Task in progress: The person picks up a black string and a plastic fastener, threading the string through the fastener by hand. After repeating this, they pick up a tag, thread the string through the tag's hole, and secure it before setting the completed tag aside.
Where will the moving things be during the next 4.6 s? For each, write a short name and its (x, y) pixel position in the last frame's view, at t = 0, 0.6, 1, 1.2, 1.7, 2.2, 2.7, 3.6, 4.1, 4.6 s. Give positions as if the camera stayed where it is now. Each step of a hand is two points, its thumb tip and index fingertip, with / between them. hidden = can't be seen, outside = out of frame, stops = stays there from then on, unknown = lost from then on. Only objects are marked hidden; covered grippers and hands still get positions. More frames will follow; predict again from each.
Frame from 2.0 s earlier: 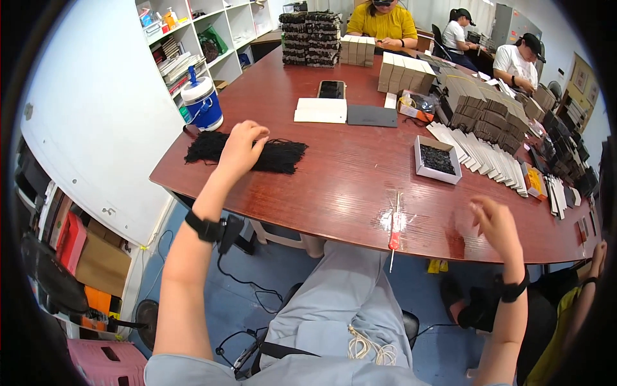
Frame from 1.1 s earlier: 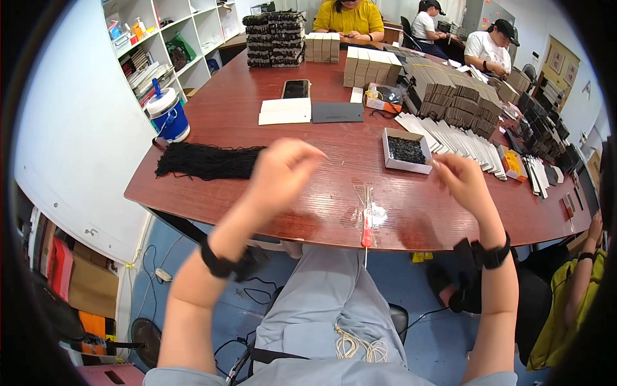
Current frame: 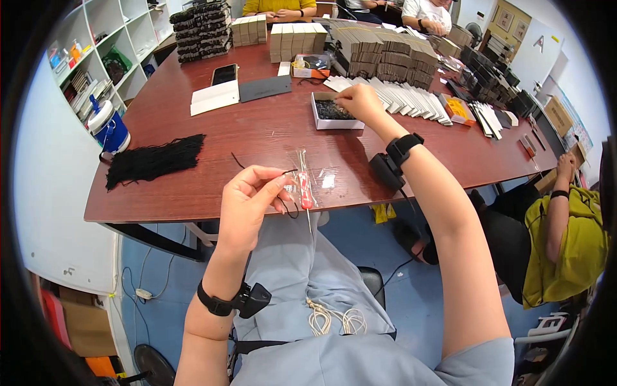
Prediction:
black string: (287, 207) (295, 210) (251, 175) (258, 177) (256, 177) (257, 177) (258, 179) (269, 185) (281, 206) (276, 221)
small black pin fastener: hidden hidden (326, 169) (323, 176) (320, 185) (319, 195) (319, 199) (322, 209) hidden hidden
left hand: (281, 178)/(284, 175) (292, 181)/(296, 177) (304, 184)/(306, 181) (313, 192)/(313, 189) (311, 194)/(310, 193) (312, 202)/(307, 192) (316, 205)/(307, 192) (309, 208)/(313, 204) (310, 241)/(310, 241) (274, 255)/(271, 257)
right hand: (338, 103)/(339, 99) (345, 101)/(341, 96) (336, 164)/(329, 147) (330, 181)/(330, 163) (330, 189)/(334, 172) (330, 200)/(337, 183) (330, 205)/(337, 191) (329, 209)/(320, 188) (322, 210)/(319, 211) (269, 188)/(277, 183)

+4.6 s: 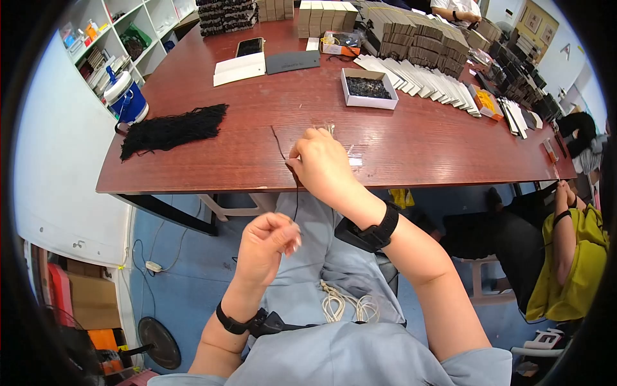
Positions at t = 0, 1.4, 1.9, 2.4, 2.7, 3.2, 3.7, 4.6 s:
black string: (297, 196) (324, 228) (329, 235) (326, 228) (341, 223) (340, 244) (358, 249) (356, 236)
left hand: (293, 232)/(290, 233) (318, 242)/(314, 243) (319, 246)/(314, 249) (325, 235)/(325, 216) (327, 234)/(328, 226) (341, 254)/(345, 241) (352, 235)/(356, 235) (342, 240)/(348, 234)
right hand: (291, 163)/(300, 157) (336, 227)/(323, 220) (342, 223)/(335, 218) (361, 204)/(360, 214) (376, 208)/(374, 215) (362, 227)/(363, 227) (364, 223)/(360, 229) (388, 213)/(362, 223)

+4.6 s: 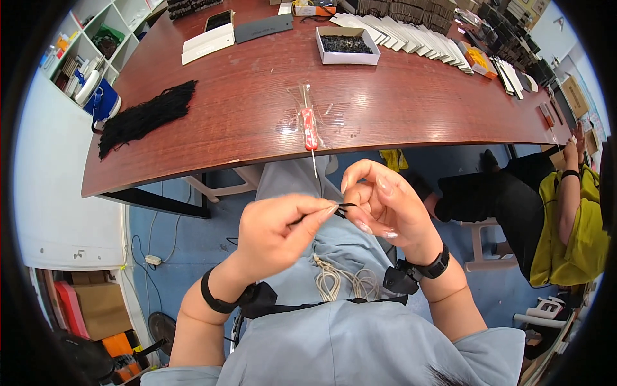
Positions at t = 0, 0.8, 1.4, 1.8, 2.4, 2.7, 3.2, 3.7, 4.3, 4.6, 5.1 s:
black string: (342, 207) (325, 202) (332, 206) (334, 211) (325, 211) (318, 223) (316, 211) (327, 188) stops
left hand: (327, 213)/(334, 205) (303, 208)/(310, 196) (314, 206)/(319, 193) (312, 213)/(326, 200) (301, 236)/(326, 197) (293, 255)/(323, 200) (312, 264)/(306, 167) (318, 202)/(317, 193) (314, 206)/(318, 193) (315, 210)/(323, 190) (314, 209)/(318, 188)
right hand: (378, 178)/(348, 191) (335, 213)/(319, 180) (337, 205)/(321, 189) (338, 208)/(326, 191) (345, 206)/(332, 188) (347, 203)/(337, 185) (348, 191)/(336, 179) (349, 189)/(342, 171) (343, 200)/(348, 185) (344, 200)/(346, 186) (343, 204)/(348, 191)

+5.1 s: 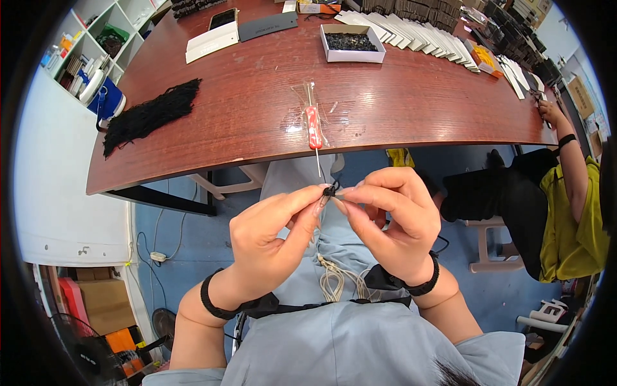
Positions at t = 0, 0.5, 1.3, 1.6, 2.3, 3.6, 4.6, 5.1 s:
black string: (330, 191) (329, 191) (335, 203) (334, 203) (338, 202) (375, 185) (395, 190) (390, 191)
white paper tag: hidden hidden hidden hidden hidden (211, 38) (277, 29) (270, 26)
left hand: (317, 210)/(320, 187) (314, 209)/(320, 188) (318, 220)/(324, 200) (318, 221)/(324, 201) (319, 216)/(324, 209) (230, 57)/(229, 48) (267, 40)/(265, 27) (269, 29)/(268, 18)
right hand: (346, 205)/(351, 192) (350, 200)/(350, 187) (358, 212)/(355, 200) (357, 208)/(354, 191) (350, 209)/(350, 195) (378, 192)/(367, 216) (396, 198)/(384, 215) (391, 198)/(379, 216)

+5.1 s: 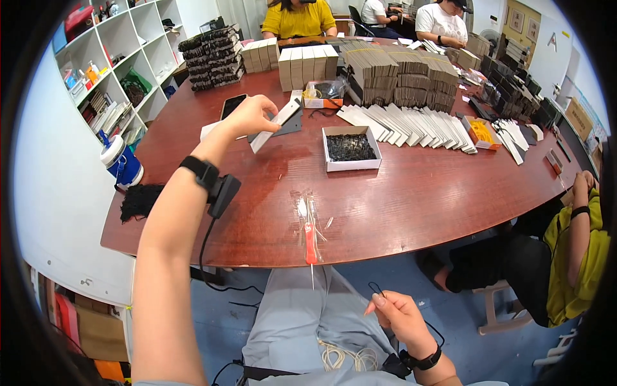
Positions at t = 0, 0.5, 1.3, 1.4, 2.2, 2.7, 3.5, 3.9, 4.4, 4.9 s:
black string: (378, 291) (371, 292) (362, 308) (360, 308) (354, 311) (321, 276) (324, 296) (341, 290) (328, 303) (357, 283)
white paper tag: (276, 124) (277, 182) (307, 171) (296, 174) (307, 285) (308, 276) (316, 307) (309, 312) (309, 321) (314, 322)
dark gray paper tag: (281, 129) (327, 188) (310, 177) (299, 179) hidden hidden (320, 308) (315, 321) (309, 338) (306, 343)
left hand: (276, 129)/(274, 115) (273, 205)/(272, 182) (305, 191)/(307, 167) (297, 194)/(297, 169) (301, 296)/(298, 275) (305, 288)/(298, 267) (308, 312)/(314, 302) (309, 317)/(316, 310) (314, 325)/(325, 316) (314, 329)/(325, 320)
right hand: (378, 298)/(367, 312) (371, 298)/(360, 313) (360, 317)/(350, 330) (360, 316)/(349, 329) (354, 319)/(344, 332) (325, 290)/(327, 294) (325, 287)/(317, 291) (366, 268)/(357, 276) (335, 312)/(315, 288) (394, 249)/(387, 245)

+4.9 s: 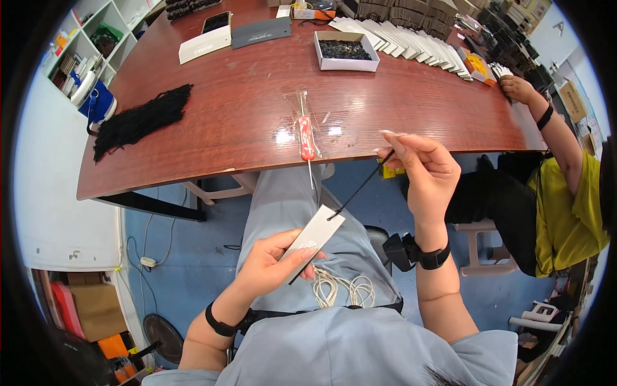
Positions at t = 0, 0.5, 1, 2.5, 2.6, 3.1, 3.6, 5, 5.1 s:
black string: (362, 187) (347, 150) (194, 166) hidden hidden hidden hidden hidden hidden
white paper tag: (312, 239) (299, 244) (241, 171) (383, 43) (381, 43) (381, 36) stops
left hand: (311, 250)/(322, 239) (300, 263)/(317, 262) (240, 199)/(253, 176) (248, 205)/(270, 209) (252, 209)/(275, 212) (163, 102)/(163, 94) (144, 101)/(158, 91) (273, 126)/(260, 111) (285, 115)/(271, 104)
right hand: (402, 146)/(394, 141) (367, 116)/(362, 98) (271, 188)/(278, 190) (389, 48)/(404, 51) (387, 49)/(406, 50) (396, 98)/(413, 109) (403, 115)/(407, 120) (376, 97)/(383, 97) (363, 81)/(369, 81)

